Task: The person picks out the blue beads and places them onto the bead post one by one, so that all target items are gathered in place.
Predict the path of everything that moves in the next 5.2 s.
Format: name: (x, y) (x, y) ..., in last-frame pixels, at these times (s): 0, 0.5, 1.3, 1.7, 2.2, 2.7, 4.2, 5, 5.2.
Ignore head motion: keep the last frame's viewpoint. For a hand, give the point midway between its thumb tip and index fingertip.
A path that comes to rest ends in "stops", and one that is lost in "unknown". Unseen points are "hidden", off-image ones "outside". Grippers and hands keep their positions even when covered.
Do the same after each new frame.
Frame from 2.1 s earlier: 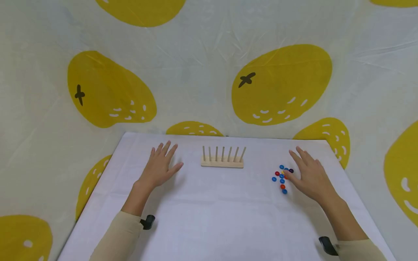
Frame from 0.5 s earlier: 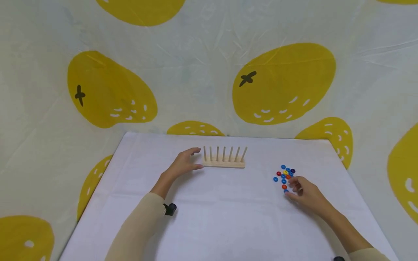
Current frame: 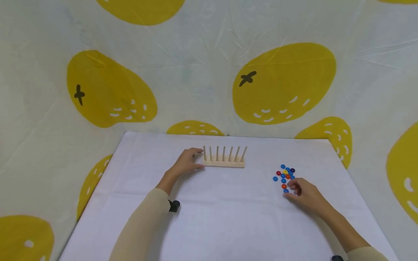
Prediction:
blue bead: (286, 191) (286, 191) (287, 191) (287, 191) (287, 185) (279, 170) (233, 145) (211, 145) (208, 144)
right hand: (291, 192) (291, 193) (291, 194) (291, 194) (292, 188) (285, 174) (236, 148) (214, 146) (211, 146)

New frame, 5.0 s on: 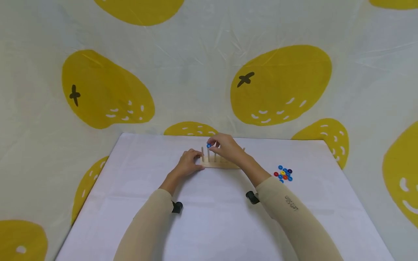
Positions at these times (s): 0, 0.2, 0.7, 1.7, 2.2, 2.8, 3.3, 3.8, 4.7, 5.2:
blue bead: (209, 146) (206, 145) (203, 147) (202, 147) (202, 147) (203, 160) stops
right hand: (212, 147) (209, 147) (205, 147) (205, 149) (205, 149) (205, 148) (208, 146) (224, 149) (269, 163) (277, 176)

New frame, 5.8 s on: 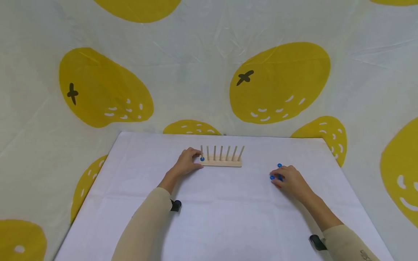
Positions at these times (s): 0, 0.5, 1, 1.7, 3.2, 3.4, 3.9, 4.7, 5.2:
blue bead: (272, 178) (272, 177) (272, 177) (269, 170) (225, 145) (219, 144) (208, 143) (202, 145) (202, 146)
right hand: (276, 179) (277, 179) (277, 180) (273, 172) (228, 147) (222, 145) (211, 145) (204, 146) (204, 147)

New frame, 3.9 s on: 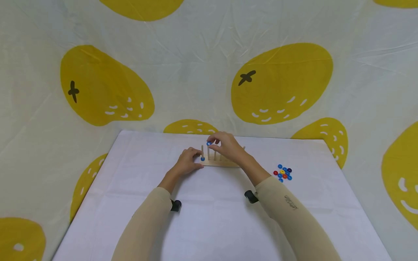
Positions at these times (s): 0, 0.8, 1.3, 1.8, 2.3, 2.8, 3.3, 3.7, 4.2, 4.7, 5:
blue bead: (209, 143) (203, 145) (202, 146) (202, 146) (203, 157) stops
right hand: (212, 145) (205, 146) (205, 147) (205, 147) (206, 146) (207, 146) (217, 145) (242, 148) (273, 163) (287, 178) (287, 182)

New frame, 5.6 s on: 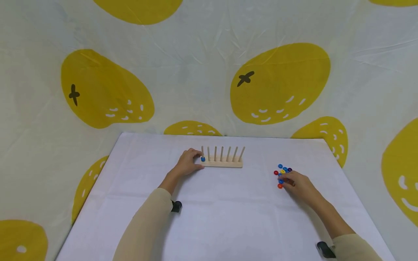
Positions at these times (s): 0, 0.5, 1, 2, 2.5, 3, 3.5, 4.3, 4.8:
blue bead: (281, 181) (282, 182) (284, 182) (265, 162) (248, 154) (232, 149) (214, 148) (203, 145) (202, 146)
right hand: (286, 184) (286, 184) (288, 184) (269, 164) (252, 156) (235, 151) (218, 149) (206, 147) (206, 148)

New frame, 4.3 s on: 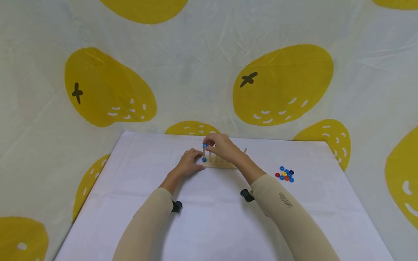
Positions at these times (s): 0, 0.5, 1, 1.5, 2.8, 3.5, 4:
blue bead: (205, 146) (204, 146) (204, 147) (203, 147) (204, 158) stops
right hand: (208, 147) (207, 148) (207, 149) (207, 149) (213, 148) (241, 158) (268, 168)

